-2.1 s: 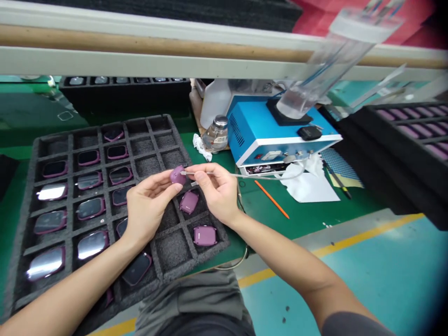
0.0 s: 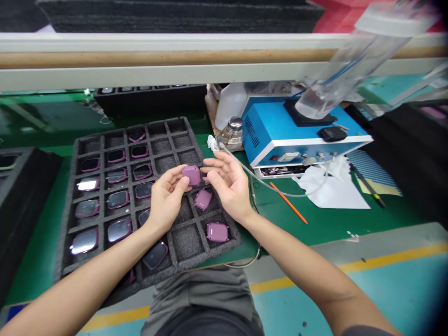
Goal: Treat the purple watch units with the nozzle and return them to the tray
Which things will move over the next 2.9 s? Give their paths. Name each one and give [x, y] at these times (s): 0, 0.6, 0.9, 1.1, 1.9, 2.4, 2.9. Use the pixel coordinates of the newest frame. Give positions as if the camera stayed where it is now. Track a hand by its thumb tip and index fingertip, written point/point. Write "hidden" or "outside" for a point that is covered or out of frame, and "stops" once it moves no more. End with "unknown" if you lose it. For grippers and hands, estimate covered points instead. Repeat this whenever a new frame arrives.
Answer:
orange stick tool: [288, 203] [288, 203] [289, 200] [293, 205] [265, 163] [238, 181] [237, 181]
left hand: [194, 177]/[189, 167] [198, 184]/[192, 168] [201, 187]/[191, 166] [204, 193]/[196, 176] [188, 177]/[196, 172] [195, 190]/[194, 172] [194, 189]/[194, 172]
right hand: [208, 174]/[211, 157] [218, 182]/[214, 167] [295, 201]/[293, 200] [301, 210]/[296, 211] [262, 162]/[231, 176] [214, 179]/[205, 178] [210, 181]/[202, 181]

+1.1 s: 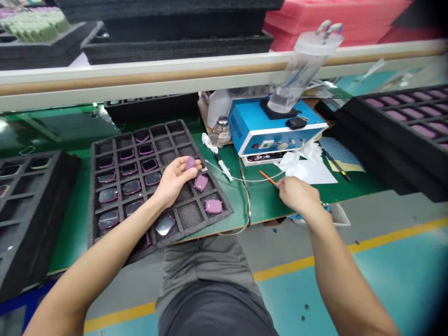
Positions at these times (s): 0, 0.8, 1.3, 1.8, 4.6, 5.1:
purple watch unit: [190, 164] [188, 168] [186, 166] [186, 166] hidden outside
orange stick tool: [274, 184] [239, 144] [224, 160] [223, 160] [266, 180] [266, 180]
left hand: [199, 169]/[193, 161] [187, 160]/[193, 158] [193, 168]/[192, 158] [192, 168]/[192, 158] outside outside
right hand: [280, 186]/[277, 189] [236, 141]/[218, 155] [206, 159]/[200, 160] [204, 160]/[197, 162] unknown

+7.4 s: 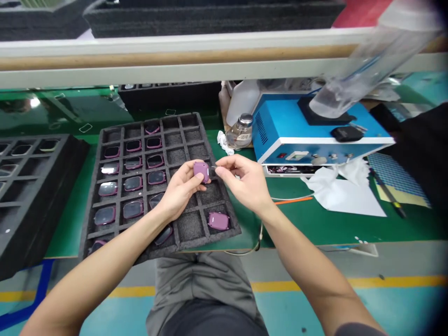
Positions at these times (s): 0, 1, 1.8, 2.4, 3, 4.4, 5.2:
purple watch unit: [201, 172] [203, 178] [195, 172] [204, 167] [207, 168] stops
left hand: [208, 175]/[204, 164] [210, 180]/[207, 174] [206, 172]/[199, 164] [207, 171]/[202, 162] [212, 176]/[207, 164] stops
right hand: [218, 170]/[216, 168] [205, 182]/[214, 172] [302, 181]/[296, 181] [233, 159]/[230, 159] [224, 168]/[221, 167] stops

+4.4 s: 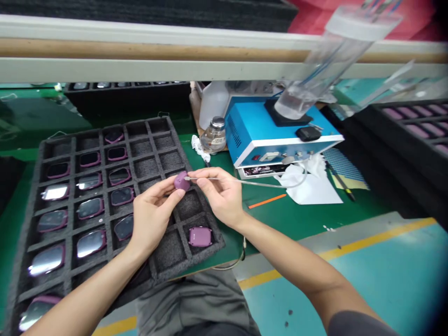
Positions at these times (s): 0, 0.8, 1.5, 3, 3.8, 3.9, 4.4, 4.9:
metal nozzle on clear tube: [190, 178] [191, 178] [191, 177] [191, 178] [200, 180] [199, 183] [191, 196] [198, 182]
black foam compartment tray: [122, 203] [122, 203] [122, 203] [122, 203] [122, 203] [122, 203] [123, 195] [123, 185]
left hand: [187, 190]/[182, 175] [188, 190]/[182, 175] [188, 190]/[182, 175] [187, 190]/[183, 175] [189, 227]/[191, 203] [187, 261]/[183, 223] [156, 254]/[155, 240] [155, 215]/[158, 193]
right hand: [198, 180]/[196, 178] [198, 179]/[195, 178] [199, 180]/[196, 178] [198, 180]/[195, 178] [211, 179]/[209, 178] [210, 181]/[208, 180] [196, 192]/[196, 191] [209, 180]/[205, 181]

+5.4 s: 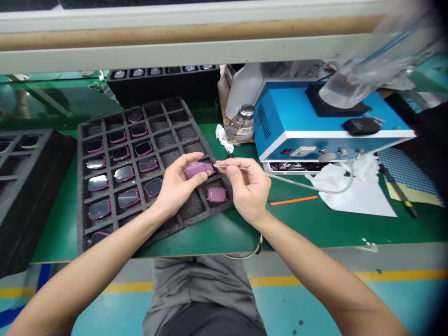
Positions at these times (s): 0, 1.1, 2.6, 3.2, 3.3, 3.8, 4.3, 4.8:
purple watch unit: [196, 171] [207, 167] stops
left hand: [211, 175]/[203, 158] [215, 176]/[203, 167] stops

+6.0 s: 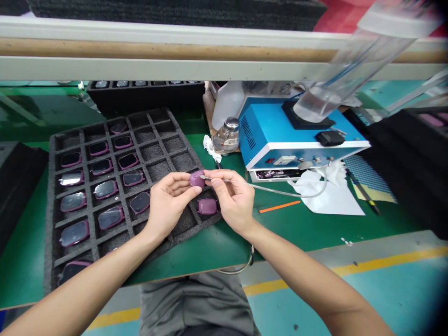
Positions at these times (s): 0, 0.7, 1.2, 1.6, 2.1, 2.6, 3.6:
purple watch unit: [197, 179] [197, 179] [185, 166] stops
purple watch unit: [140, 203] [140, 203] [159, 194] [175, 187] [195, 178] stops
metal nozzle on clear tube: [205, 176] [205, 177] [204, 186] [201, 189] [211, 176] stops
left hand: [205, 189]/[193, 180] [204, 189]/[194, 180] [178, 162]/[184, 156] [141, 209]/[144, 199] [202, 182]/[196, 167] [203, 183]/[195, 171] [205, 185]/[197, 172]

